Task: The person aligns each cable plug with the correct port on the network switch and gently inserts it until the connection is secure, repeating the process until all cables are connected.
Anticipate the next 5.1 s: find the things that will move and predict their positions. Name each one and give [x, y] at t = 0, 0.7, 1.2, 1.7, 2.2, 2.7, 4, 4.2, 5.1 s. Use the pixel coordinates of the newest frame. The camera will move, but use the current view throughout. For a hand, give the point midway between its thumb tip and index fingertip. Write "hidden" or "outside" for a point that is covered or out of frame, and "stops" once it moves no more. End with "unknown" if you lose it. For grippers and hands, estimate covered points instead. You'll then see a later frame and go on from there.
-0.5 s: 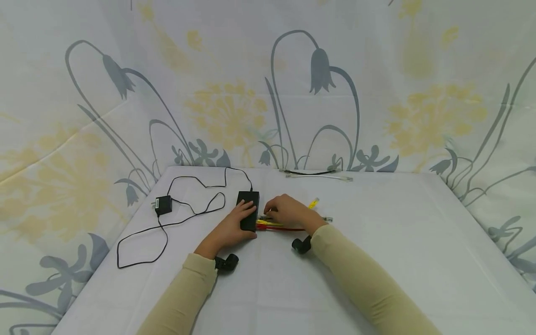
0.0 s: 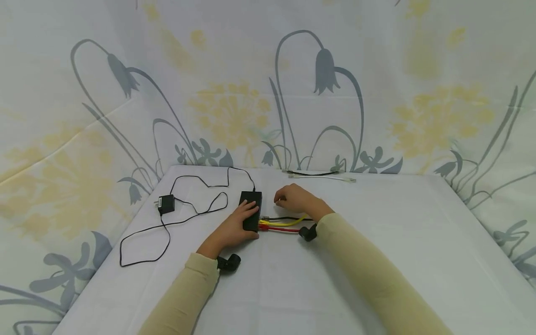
right hand: [278, 204] [283, 191] [290, 183] [296, 181] [299, 183] [300, 182] [294, 182] [293, 183] [288, 190]

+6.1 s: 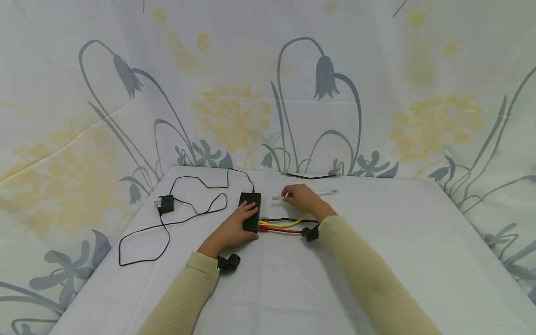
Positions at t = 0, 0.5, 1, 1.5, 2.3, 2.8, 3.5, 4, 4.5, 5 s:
short white network cable: [314, 195] [313, 197] [312, 200] [313, 202] [308, 203] [307, 205] [303, 204] stops
right hand: [285, 198] [283, 201] [282, 202] [283, 204] [279, 207] [276, 210] [274, 213] stops

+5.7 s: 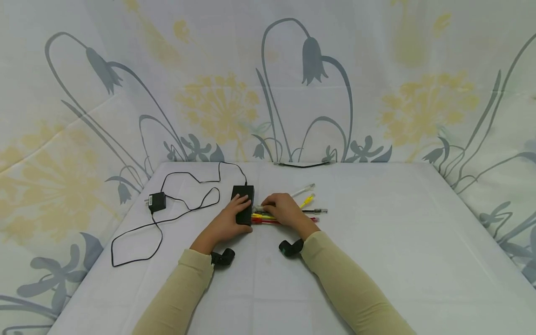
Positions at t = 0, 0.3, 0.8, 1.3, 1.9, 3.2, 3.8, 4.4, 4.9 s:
short white network cable: [292, 195] [291, 195] [290, 194] [290, 195] [289, 195] [298, 203] [300, 205] [283, 209] [283, 209]

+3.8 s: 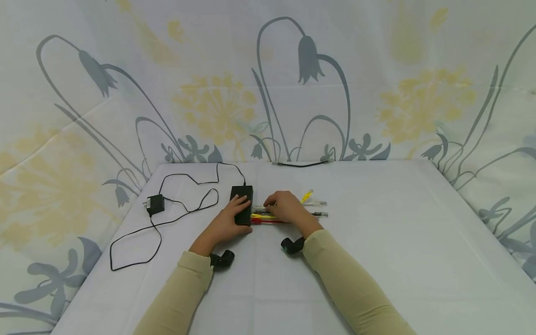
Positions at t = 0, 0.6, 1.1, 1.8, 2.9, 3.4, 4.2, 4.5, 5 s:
short white network cable: [299, 205] [282, 208] stops
right hand: [267, 207] [267, 205] [268, 199] [272, 182] [282, 170] [283, 170] [285, 168] [286, 171] [285, 176]

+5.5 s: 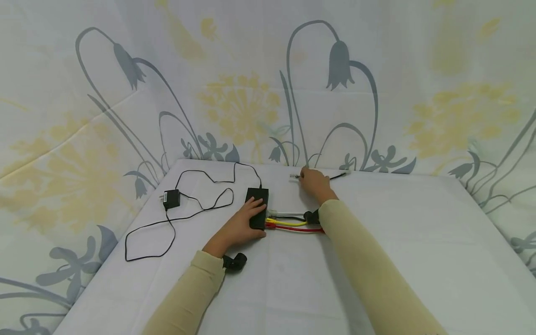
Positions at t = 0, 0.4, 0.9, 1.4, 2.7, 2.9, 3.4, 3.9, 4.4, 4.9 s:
short black network cable: [327, 178] [325, 181] [324, 185] [324, 188] [321, 198] [321, 200] [316, 206] [313, 208] stops
right hand: [303, 179] [301, 179] [299, 180] [298, 185] [295, 189] [294, 190] [289, 195] [287, 198] [284, 202] [283, 205]

